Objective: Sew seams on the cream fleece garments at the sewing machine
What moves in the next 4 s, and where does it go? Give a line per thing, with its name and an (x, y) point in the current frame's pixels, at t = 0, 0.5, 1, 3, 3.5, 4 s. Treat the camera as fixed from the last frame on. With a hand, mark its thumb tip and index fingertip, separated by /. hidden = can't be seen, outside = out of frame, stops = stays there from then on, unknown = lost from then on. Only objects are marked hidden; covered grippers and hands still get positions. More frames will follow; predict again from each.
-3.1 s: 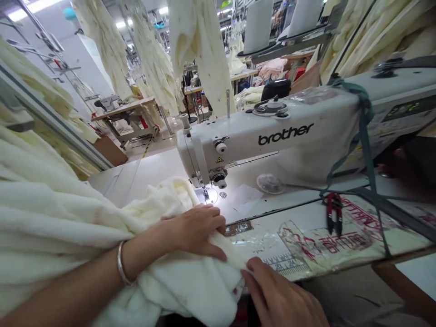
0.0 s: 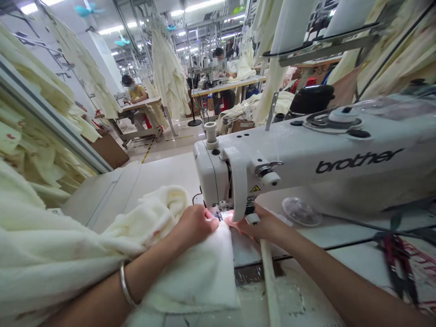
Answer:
cream fleece garment: (126, 245) (132, 242) (121, 250) (131, 239) (88, 252) hidden
left hand: (218, 222)/(213, 227) (216, 217)/(217, 217) (214, 213)/(214, 211) (207, 205)/(209, 206) (178, 191)/(179, 191) unknown

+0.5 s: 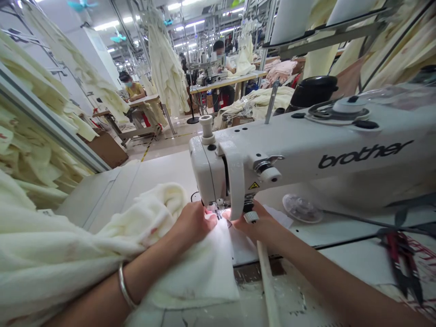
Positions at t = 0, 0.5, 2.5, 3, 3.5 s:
cream fleece garment: (126, 243) (116, 251) (125, 240) (82, 254) hidden
left hand: (214, 216)/(215, 216) (212, 211)/(213, 209) (205, 203)/(207, 205) (175, 190)/(176, 190) unknown

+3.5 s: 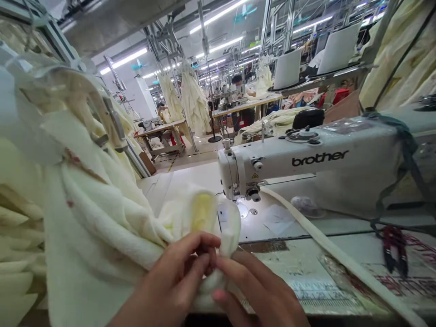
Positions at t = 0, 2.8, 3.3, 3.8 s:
cream fleece garment: (129, 236) (118, 97) stops
cream fleece garment: hidden (91, 266) hidden outside
left hand: (214, 256)/(219, 245) (27, 288)/(19, 276) unknown

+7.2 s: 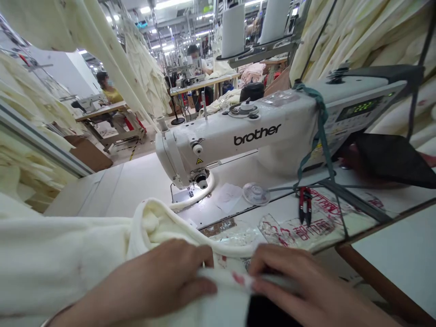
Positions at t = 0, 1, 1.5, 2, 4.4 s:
cream fleece garment: (116, 259) (109, 261) (109, 244) (108, 240) (108, 237)
left hand: (209, 286)/(208, 279) (213, 246)/(206, 253) (198, 220)/(192, 230) (196, 219)/(192, 229) unknown

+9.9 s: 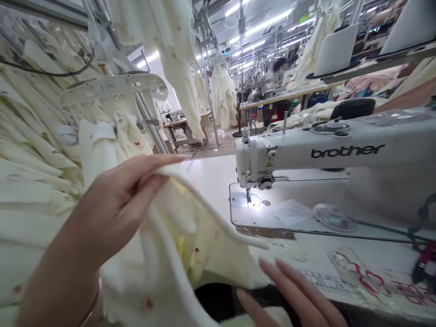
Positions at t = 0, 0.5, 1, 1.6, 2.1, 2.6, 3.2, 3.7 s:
cream fleece garment: (157, 245) (170, 214) (190, 201) (194, 206) (196, 202) (195, 202) (192, 195) (190, 199)
left hand: (161, 175)/(173, 160) (205, 178)/(212, 174) (246, 228)/(242, 228) (263, 235)/(260, 227) (266, 223)/(258, 229) (262, 218)/(259, 224) (245, 196)/(239, 197) (244, 197)/(243, 200)

